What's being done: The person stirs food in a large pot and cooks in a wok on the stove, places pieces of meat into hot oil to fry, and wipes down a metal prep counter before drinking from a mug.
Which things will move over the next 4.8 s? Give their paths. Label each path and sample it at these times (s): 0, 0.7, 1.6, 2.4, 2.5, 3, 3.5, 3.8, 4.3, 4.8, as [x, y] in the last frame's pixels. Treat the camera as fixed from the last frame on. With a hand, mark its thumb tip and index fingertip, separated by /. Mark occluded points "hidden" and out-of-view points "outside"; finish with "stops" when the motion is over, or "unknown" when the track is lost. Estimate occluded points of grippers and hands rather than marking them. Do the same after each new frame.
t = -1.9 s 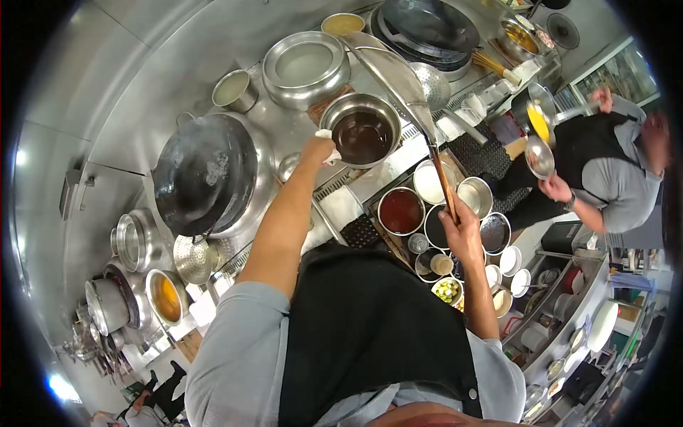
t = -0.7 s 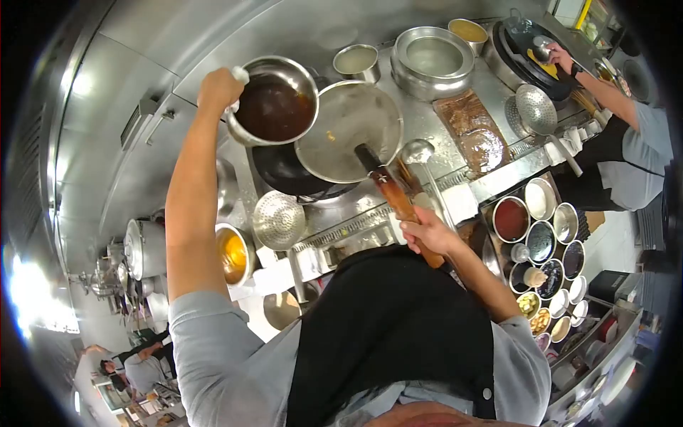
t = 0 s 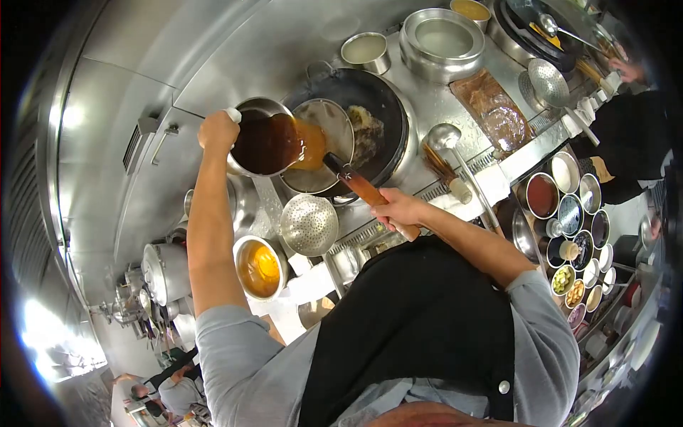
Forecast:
small steel sauce pot: [261, 138] [291, 135] [287, 109] [514, 112] [522, 114] hidden hidden hidden hidden hidden
mesh strainer with wooden handle: [317, 145] [350, 145] [528, 92] [594, 63] [585, 70] [534, 123] [520, 351] hidden hidden hidden
small white cloth: [232, 116] [277, 102] [231, 108] [483, 114] [487, 128] [413, 322] [381, 391] [369, 414] outside hidden
left hand: [229, 124]/[226, 120] [271, 109]/[265, 101] [242, 110]/[237, 114] [493, 113]/[479, 119] [501, 132]/[481, 131] [421, 325]/[409, 321] [384, 396]/[377, 393] [370, 419]/[365, 416] outside unknown
right hand: [371, 210]/[376, 208] [373, 210]/[380, 210] [465, 159]/[465, 153] [599, 146]/[597, 138] [589, 160]/[587, 161] [549, 176]/[554, 167] [362, 373]/[347, 363] [370, 370]/[359, 362] [330, 398]/[325, 395] [347, 413]/[345, 407]

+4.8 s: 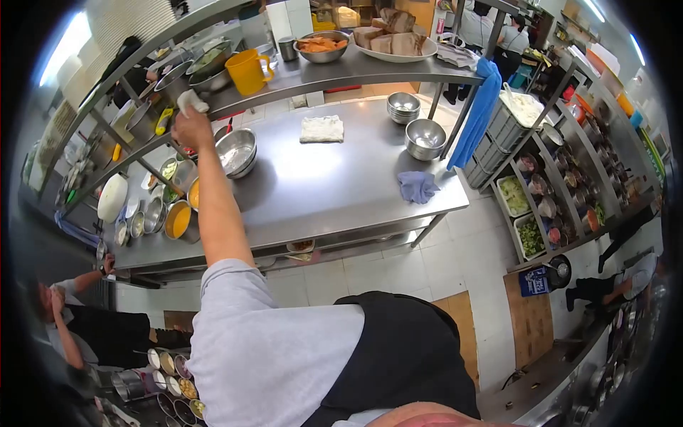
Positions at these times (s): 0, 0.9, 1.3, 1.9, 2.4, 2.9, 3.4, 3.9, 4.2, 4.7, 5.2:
yellow mug: [248, 73] [248, 73] [247, 73] [270, 105] [307, 167] [337, 174] [348, 178] [313, 128] [270, 78] [251, 78] [233, 78]
left hand: [189, 101]/[186, 109] [313, 206]/[301, 204] [315, 208]/[301, 204] [317, 208]/[303, 202] [318, 208]/[303, 202] [318, 208]/[304, 201] [318, 205]/[302, 201] [320, 211]/[304, 202] [316, 208]/[302, 203] [318, 208]/[304, 203] [321, 211]/[308, 201]
right hand: [445, 352]/[448, 351] [285, 76]/[292, 68] [254, 63]/[263, 68] [277, 97]/[286, 110] [332, 154]/[357, 148] [353, 171]/[378, 146] [352, 148]/[374, 135] [304, 90]/[315, 105] [264, 58]/[275, 74] [256, 62]/[268, 66] [438, 315]/[443, 310]

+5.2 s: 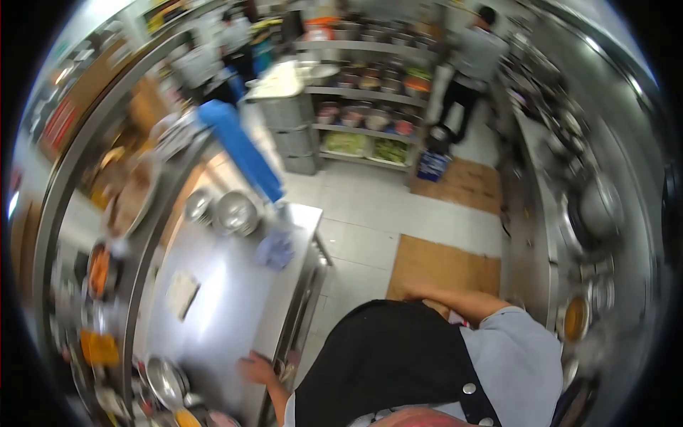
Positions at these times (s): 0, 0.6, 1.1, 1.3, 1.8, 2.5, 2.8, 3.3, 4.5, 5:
large aluminum pot lid: [606, 205] [606, 205] [606, 205] [606, 205] [606, 205] [609, 202] [610, 201] [616, 189] [603, 289] [578, 313]
left hand: [251, 351]/[236, 355] [444, 217]/[438, 209] [488, 210]/[483, 206] [494, 181]/[489, 177] [550, 172]/[550, 170] [619, 195]/[619, 195] [618, 194]/[619, 195] [599, 193]/[599, 194] [578, 202]/[577, 201] [602, 174]/[602, 173]
right hand: [404, 298]/[402, 290] [482, 294]/[479, 295] [525, 259]/[522, 263] [540, 258]/[535, 267] [556, 271]/[558, 278] [578, 272]/[577, 278] [576, 259]/[576, 265] [581, 226]/[580, 232] [613, 286]/[614, 287] [592, 307]/[593, 309]

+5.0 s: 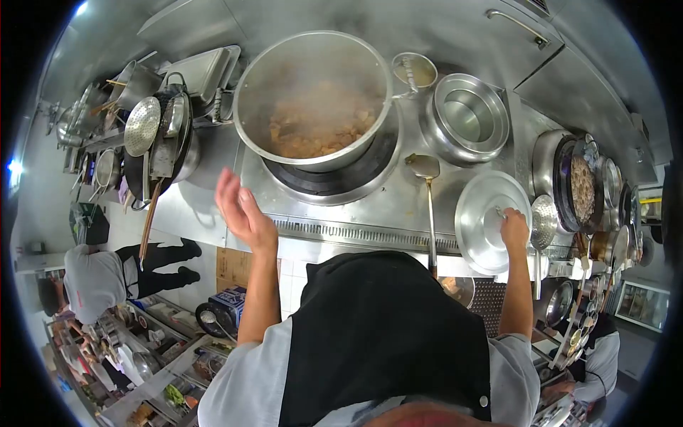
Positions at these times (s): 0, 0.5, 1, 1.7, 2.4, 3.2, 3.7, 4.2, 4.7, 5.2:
long metal spatula: [431, 211] [431, 211] [431, 211] [431, 211] [431, 211] [431, 211] [435, 218] [443, 199] [418, 79] [319, 130]
left hand: [251, 187]/[244, 175] [262, 142]/[243, 122] [296, 238]/[302, 232] [254, 224]/[251, 217] [225, 216]/[214, 214] [225, 216]/[214, 214] [222, 211]/[213, 213] [225, 208]/[213, 208] stops
right hand: [506, 219]/[507, 210] [430, 234]/[433, 222] [410, 273]/[412, 273] [415, 266]/[420, 267] [338, 111]/[347, 108] [341, 71]/[350, 65] [423, 273]/[441, 262] [454, 206]/[465, 202] unknown

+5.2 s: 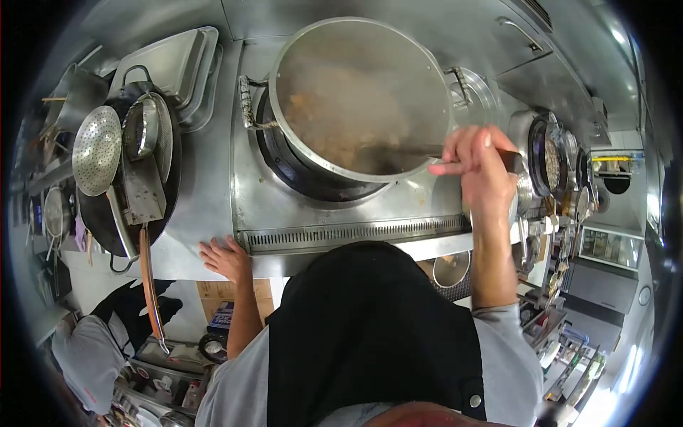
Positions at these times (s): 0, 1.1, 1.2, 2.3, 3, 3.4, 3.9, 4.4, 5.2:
long metal spatula: [418, 153] [391, 94] [367, 121] [532, 172] [463, 215] [444, 219] stops
right hand: [488, 121]/[474, 148] [455, 92]/[441, 114] [431, 143]/[434, 155] [605, 309]/[584, 296] [485, 253]/[485, 242] [442, 261]/[433, 264] [415, 108]/[418, 109] [348, 109]/[345, 103] [434, 277]/[438, 279]

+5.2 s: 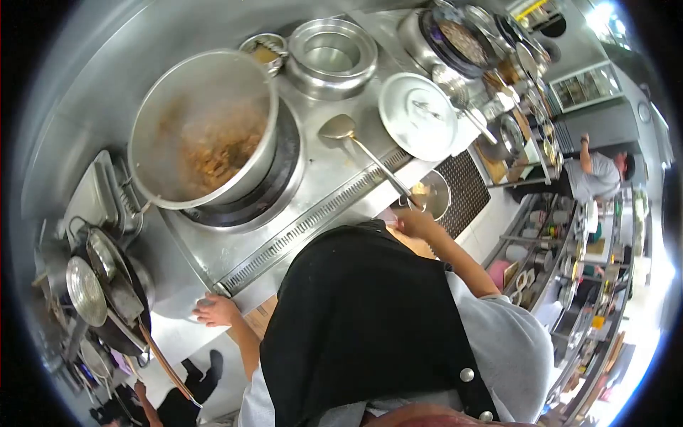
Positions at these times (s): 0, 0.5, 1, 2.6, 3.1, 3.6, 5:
large aluminum pot lid: [418, 116] [418, 116] [418, 116] [204, 119] [204, 119] [204, 119] hidden
left hand: [206, 291]/[197, 300] [223, 286]/[210, 295] [335, 305]/[331, 311] [173, 145]/[152, 141] [424, 223]/[429, 203] [457, 217]/[467, 201] [517, 228]/[514, 228]
right hand: [393, 223]/[401, 222] [429, 241]/[426, 238] [429, 110]/[432, 103] [418, 275]/[417, 269] [444, 319]/[441, 318] [467, 320]/[458, 319] [565, 270]/[561, 270]

